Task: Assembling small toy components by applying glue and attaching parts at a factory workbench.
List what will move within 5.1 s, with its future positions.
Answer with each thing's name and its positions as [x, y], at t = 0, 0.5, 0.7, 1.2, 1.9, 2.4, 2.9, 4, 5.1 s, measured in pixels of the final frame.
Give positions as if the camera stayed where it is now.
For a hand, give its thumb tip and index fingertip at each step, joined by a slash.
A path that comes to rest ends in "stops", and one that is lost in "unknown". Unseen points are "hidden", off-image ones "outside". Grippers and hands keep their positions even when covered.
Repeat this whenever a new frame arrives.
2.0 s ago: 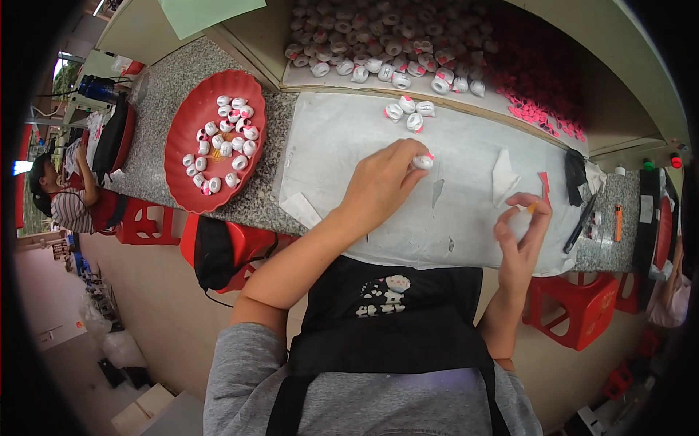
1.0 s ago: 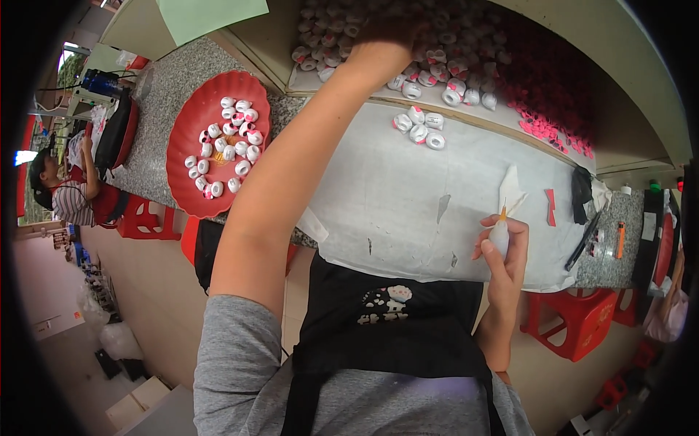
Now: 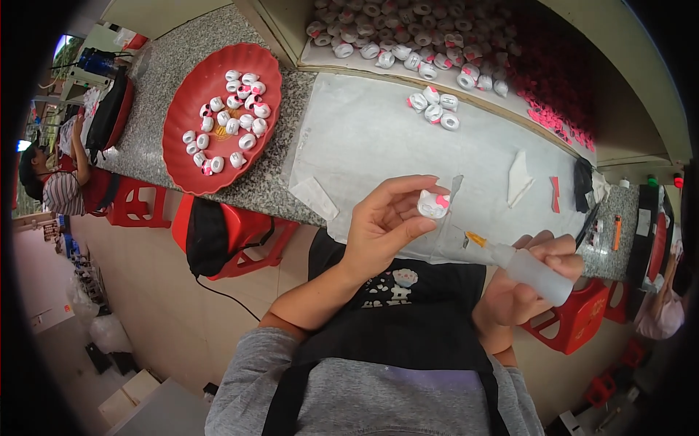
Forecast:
translucent glue bottle with orange needle tip: [532, 272] [512, 290] [510, 291] [515, 289] [507, 289] [512, 273] [554, 101] [507, 236] [487, 240]
white toy head with pink bow: [434, 204] [445, 213] [447, 214] [448, 216] [450, 221] [443, 212] [406, 179] [442, 203] [455, 225]
left hand: [432, 223]/[430, 183] [442, 236]/[446, 194] [445, 235]/[445, 196] [445, 236]/[447, 196] [447, 242]/[457, 207] [439, 232]/[447, 197] [410, 200]/[403, 160] [439, 222]/[440, 187] [444, 237]/[456, 212]
right hand: [523, 292]/[552, 254] [487, 317]/[530, 284] [493, 310]/[534, 281] [487, 304]/[534, 283] [480, 301]/[528, 279] [489, 281]/[531, 270] [542, 102]/[550, 93] [466, 238]/[479, 227] [448, 245]/[462, 210]

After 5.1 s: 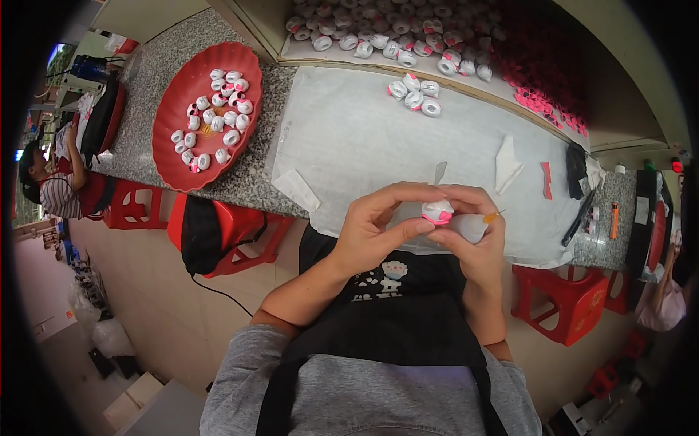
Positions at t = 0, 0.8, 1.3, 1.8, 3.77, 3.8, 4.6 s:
translucent glue bottle with orange needle tip: [472, 227] [480, 222] [477, 224] [471, 223] [470, 203] [473, 203] [497, 207]
white toy head with pink bow: [431, 108] [431, 108] [431, 108] [431, 108] [431, 108] [431, 108] [433, 147]
white toy head with pink bow: [438, 211] [443, 217] [442, 211] [435, 206] [262, 111] [248, 110] [227, 103]
left hand: [426, 225]/[437, 199] [431, 233]/[440, 211] [429, 225]/[440, 199] [424, 217]/[431, 192] [277, 132]/[274, 109] [250, 120]/[245, 98] [432, 164]/[434, 139]
right hand: [432, 233]/[445, 196] [440, 232]/[449, 206] [438, 225]/[444, 195] [435, 220]/[440, 193] [438, 204]/[443, 165] [444, 204]/[449, 165] [493, 220]/[499, 178]

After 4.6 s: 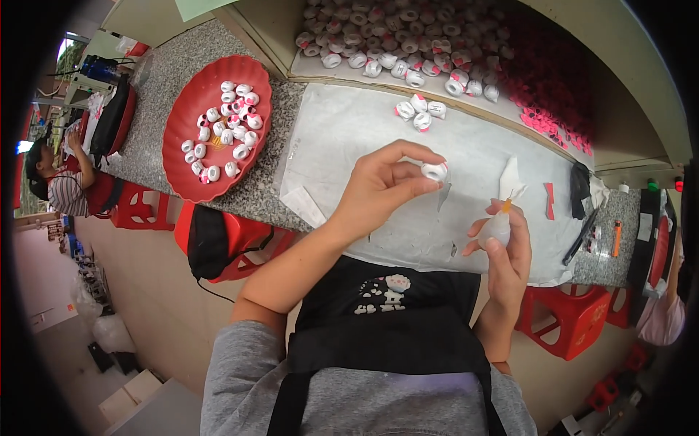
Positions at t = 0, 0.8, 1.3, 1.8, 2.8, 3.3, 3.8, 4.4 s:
translucent glue bottle with orange needle tip: [496, 229] [497, 297] [493, 301] [497, 302] [490, 301] [496, 301] [546, 178] [517, 95]
white toy head with pink bow: [434, 171] [432, 217] [435, 220] [438, 223] [441, 228] [422, 210] [403, 192] [385, 196]
left hand: [432, 187]/[435, 162] [430, 235]/[428, 197] [432, 239]/[430, 201] [434, 242]/[434, 204] [438, 246]/[442, 215] unknown
right hand: [491, 241]/[499, 200] [459, 309]/[518, 295] [453, 311]/[511, 296] [478, 307]/[516, 298] [458, 311]/[508, 298] [467, 310]/[514, 299] [534, 180]/[548, 165] [518, 103]/[524, 95]

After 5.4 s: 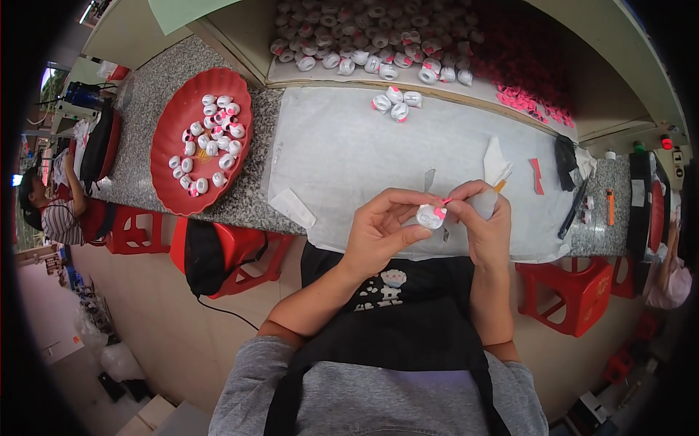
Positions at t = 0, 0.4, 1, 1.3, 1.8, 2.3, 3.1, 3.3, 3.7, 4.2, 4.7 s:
translucent glue bottle with orange needle tip: [483, 203] [502, 213] [478, 222] [472, 226] [473, 224] [471, 223] [473, 226] [478, 225] [488, 232] [440, 215] [500, 222]
white toy head with pink bow: [431, 216] [425, 205] [431, 214] [429, 213] [439, 224] [436, 221] [439, 222] [442, 225] [452, 230] [306, 192] hidden
small pink plastic toy part: [448, 202] [459, 209] [434, 221] [429, 222] [439, 231] [436, 228] [438, 229] [443, 233] [454, 238] hidden hidden
left hand: [429, 233]/[427, 200] [422, 224]/[419, 190] [424, 230]/[428, 204] [423, 227]/[426, 200] [428, 237]/[433, 215] [425, 235]/[432, 211] [429, 234]/[435, 211] [433, 240]/[439, 215] [446, 248]/[448, 222] [314, 196]/[302, 183] [396, 116]/[394, 107]
right hand: [450, 204]/[455, 198] [470, 212]/[475, 208] [443, 222]/[452, 217] [440, 230]/[452, 206] [438, 239]/[443, 211] [438, 235]/[439, 205] [443, 234]/[440, 206] [447, 236]/[444, 208] [452, 248]/[460, 221] [409, 220]/[412, 181] [478, 228]/[495, 182]

